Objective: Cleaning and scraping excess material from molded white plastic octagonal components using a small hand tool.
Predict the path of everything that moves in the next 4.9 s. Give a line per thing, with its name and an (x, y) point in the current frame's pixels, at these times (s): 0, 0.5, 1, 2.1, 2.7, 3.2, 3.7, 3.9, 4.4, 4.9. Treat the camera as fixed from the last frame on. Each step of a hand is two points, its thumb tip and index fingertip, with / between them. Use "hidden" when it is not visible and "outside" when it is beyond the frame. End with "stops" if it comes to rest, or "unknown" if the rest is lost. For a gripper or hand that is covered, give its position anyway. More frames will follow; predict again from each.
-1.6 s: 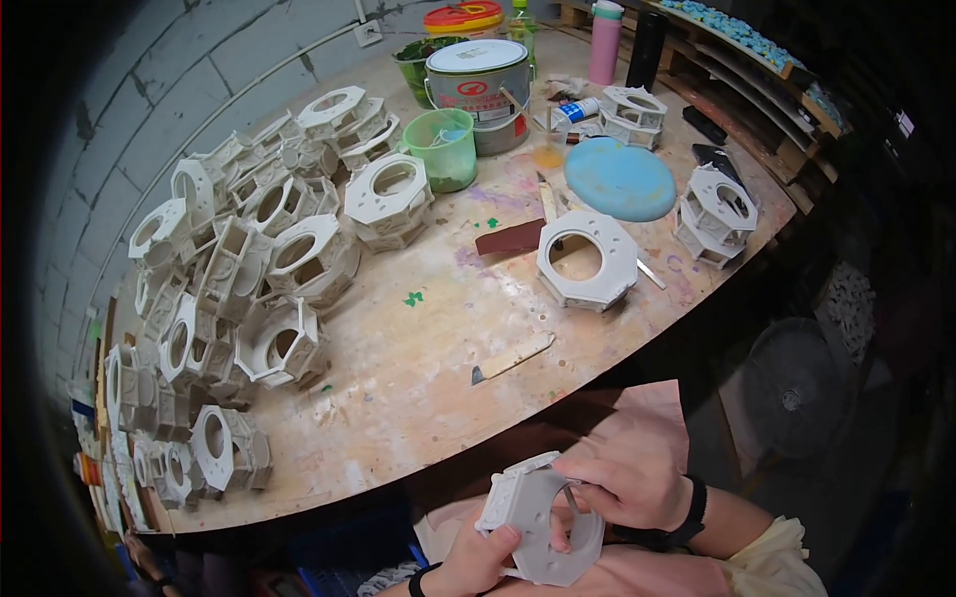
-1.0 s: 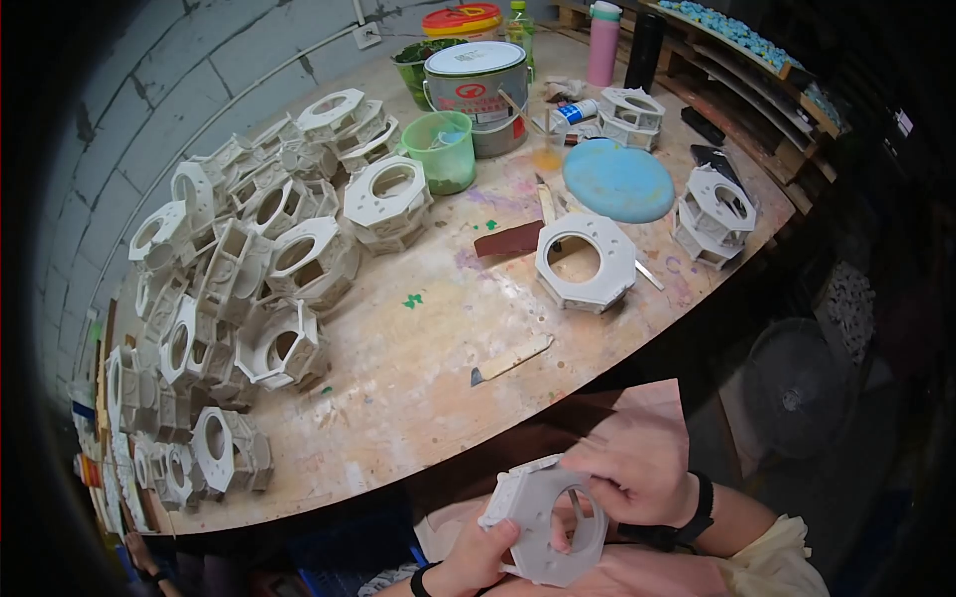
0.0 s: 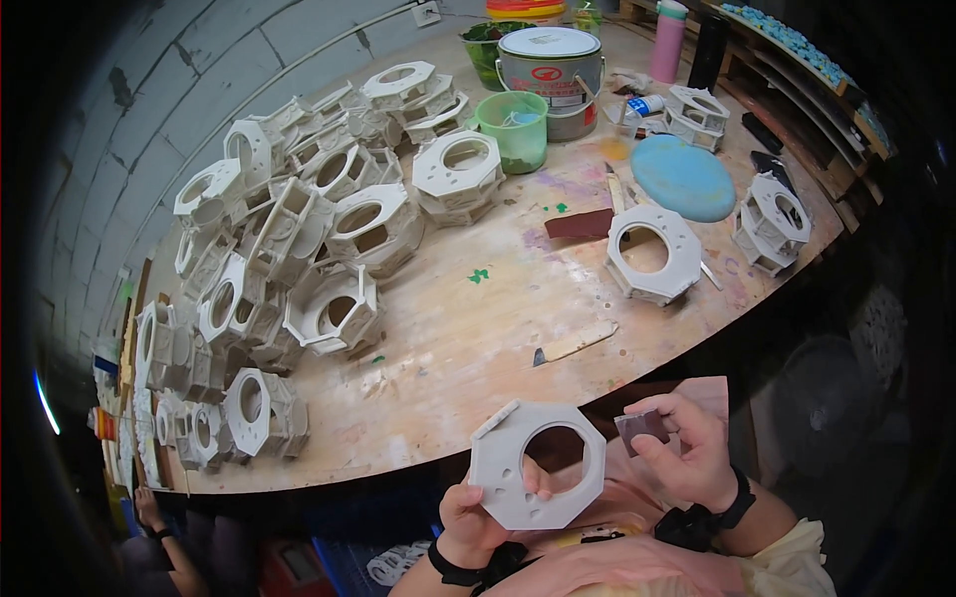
white octagonal plastic component: (536, 464) (533, 467) (530, 466) (531, 461) (527, 454) (516, 452) (516, 460) (527, 461) (529, 464) (528, 469)
small dark red sandpaper piece: (641, 430) (540, 429) (537, 425) (620, 429) (631, 429) (589, 423) (523, 465) (495, 485) (489, 469) (509, 445)
left hand: (471, 490)/(528, 441) (493, 469)/(522, 446) (494, 468)/(525, 442) (479, 459)/(513, 453) (460, 468)/(500, 439) (438, 458)/(484, 440) (447, 460)/(502, 440) (459, 456)/(512, 440) (480, 462)/(509, 446) (488, 460)/(518, 450)
right hand: (638, 439)/(631, 410) (534, 434)/(534, 422) (527, 436)/(532, 423) (611, 430)/(611, 418) (628, 435)/(627, 413) (585, 420)/(580, 406) (528, 477)/(517, 457) (499, 490)/(493, 473) (491, 465)/(482, 453) (507, 448)/(499, 434)

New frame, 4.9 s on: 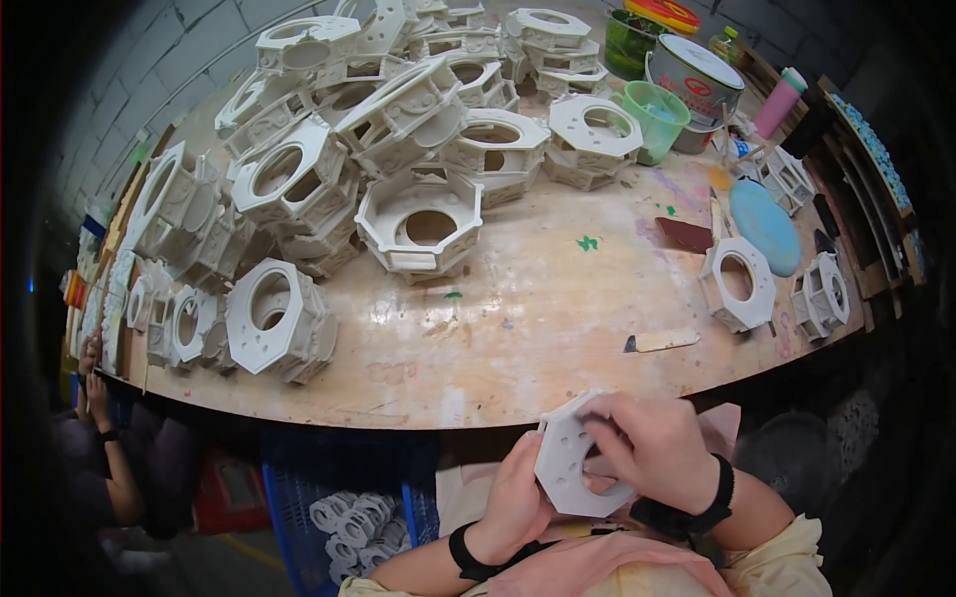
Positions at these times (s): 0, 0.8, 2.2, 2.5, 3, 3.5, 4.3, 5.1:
white octagonal plastic component: (583, 455) (579, 452) (573, 450) (573, 442) (593, 439) (565, 429) (549, 475) (528, 509)
small dark red sandpaper piece: (597, 427) (664, 427) hidden (660, 419) (644, 385) (663, 387) (641, 478) (582, 504)
left hand: (542, 437)/(575, 433) (520, 431)/(556, 425) (554, 504)/(574, 453) (552, 481)/(564, 432) (587, 485)/(588, 465) (503, 445)/(545, 426) (481, 471)/(496, 455) (490, 516)/(466, 468)
right hand: (593, 430)/(592, 413) (655, 435)/(659, 418) (611, 469)/(600, 480) (658, 425)/(656, 407) (637, 386)/(639, 373) (659, 385)/(655, 365) (610, 512)/(612, 478) (567, 560)/(573, 502)

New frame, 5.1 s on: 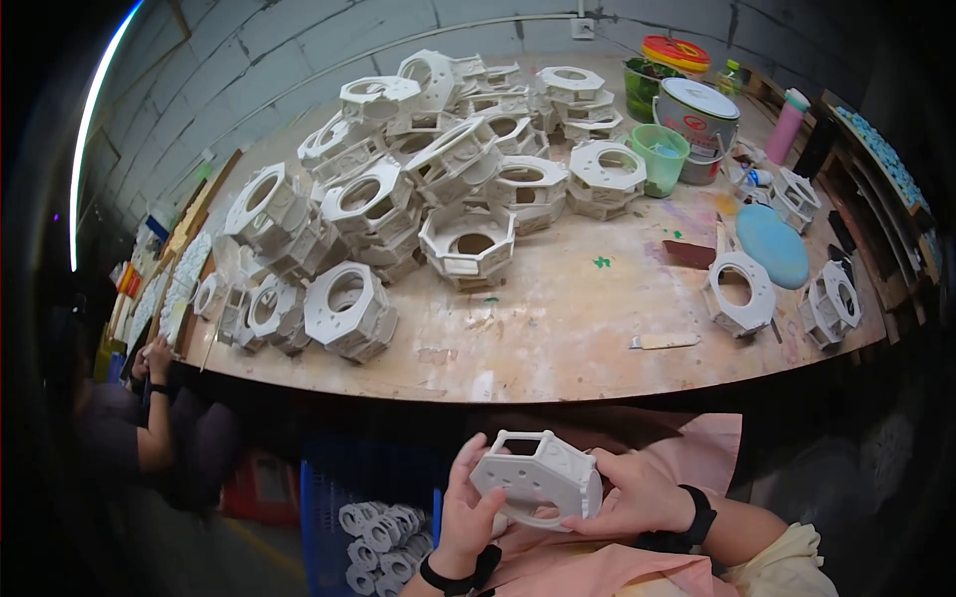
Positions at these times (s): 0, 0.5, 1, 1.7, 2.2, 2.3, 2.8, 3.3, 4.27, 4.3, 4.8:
white octagonal plastic component: (538, 479) (520, 500) (512, 503) (540, 505) (554, 509) (550, 507) (547, 495) (548, 493) (548, 486) (548, 487) (546, 493)
small dark red sandpaper piece: (587, 481) (557, 494) (593, 506) (585, 508) (610, 475) (613, 480) (591, 524) (586, 528) (588, 514) (587, 517) (564, 523)
left hand: (504, 483)/(489, 444) (535, 539)/(525, 492) (534, 542)/(518, 497) (556, 548)/(546, 503) (562, 560)/(556, 510) (559, 559)/(558, 510) (568, 544)/(550, 490) (571, 536)/(552, 489) (572, 543)/(559, 504) (573, 540)/(558, 503) (553, 524)/(542, 508)
right hand: (566, 527)/(578, 475) (550, 541)/(557, 504) (595, 513)/(588, 499) (582, 514)/(580, 486) (605, 477)/(602, 449) (606, 478)/(600, 458) (575, 543)/(576, 530) (572, 544)/(579, 527) (568, 533)/(571, 513) (567, 537)/(569, 516) (568, 548)/(574, 533)

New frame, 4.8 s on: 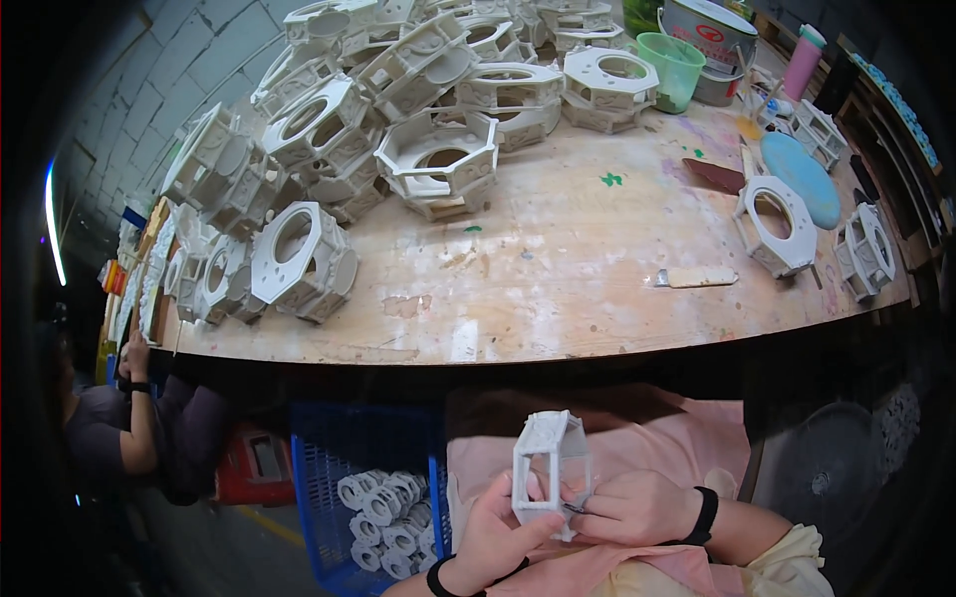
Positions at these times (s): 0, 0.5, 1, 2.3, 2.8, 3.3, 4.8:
white octagonal plastic component: (551, 475) (560, 487) (568, 467) (579, 521) (582, 524) (574, 512) (570, 473)
small dark red sandpaper piece: (575, 509) (609, 492) (597, 518) (614, 477) (623, 488) (666, 444) (628, 428)
left hand: (561, 517)/(548, 494) (580, 553)/(578, 516) (553, 506)/(542, 453) (549, 474)/(575, 479) (557, 482)/(580, 487) (538, 482)/(567, 479) (560, 526)/(534, 467)
right hand: (580, 539)/(587, 521) (582, 512)/(583, 502) (568, 537)/(596, 516) (610, 491)/(602, 474) (617, 497)/(607, 487) (658, 452)/(658, 435) (615, 451)/(620, 436)

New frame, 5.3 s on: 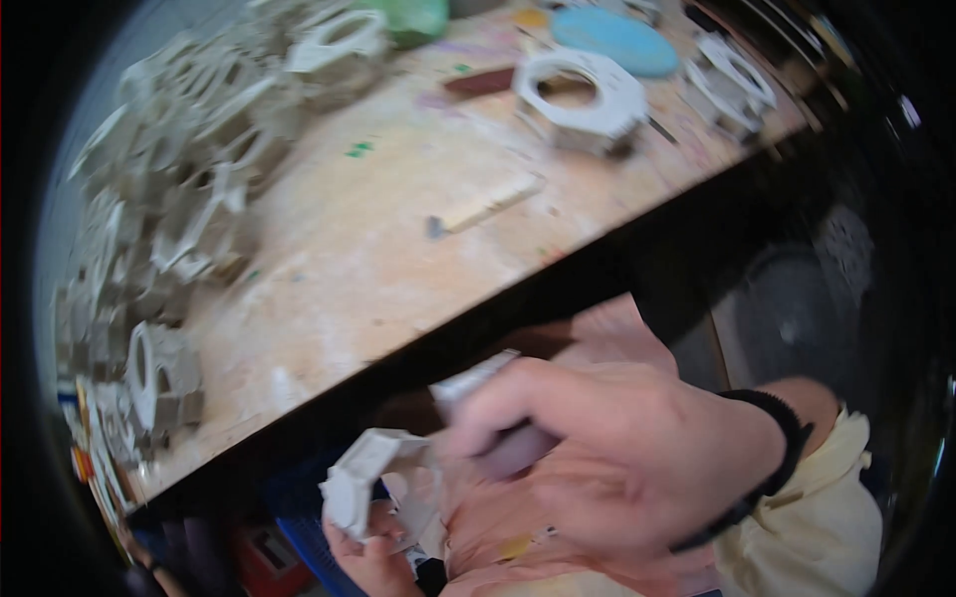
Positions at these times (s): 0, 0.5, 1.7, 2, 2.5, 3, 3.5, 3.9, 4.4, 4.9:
white octagonal plastic component: (382, 490) (396, 490) (459, 480) (462, 466) (464, 471) (483, 507) (487, 509) (495, 512) (492, 512) hidden
small dark red sandpaper piece: (497, 418) hidden (510, 426) (511, 412) (510, 414) (522, 437) (528, 466) (519, 420) (515, 458) hidden
left hand: (373, 533)/(337, 486) (391, 509)/(368, 469) (421, 531)/(407, 468) (434, 506)/(408, 454) (456, 489)/(381, 456) (461, 498)/(452, 469) (458, 498)/(456, 471) (463, 492)/(468, 468) (459, 492)/(469, 472) (429, 448)/(450, 447)
right hand: (530, 488)/(480, 450) (635, 439)/(606, 387) (520, 491)/(498, 445) (510, 472)/(494, 430) (517, 471)/(505, 431) (519, 454)/(505, 437) (528, 477)/(517, 466) (516, 444)/(512, 426) (513, 459)/(501, 447) (521, 489)/(527, 447)

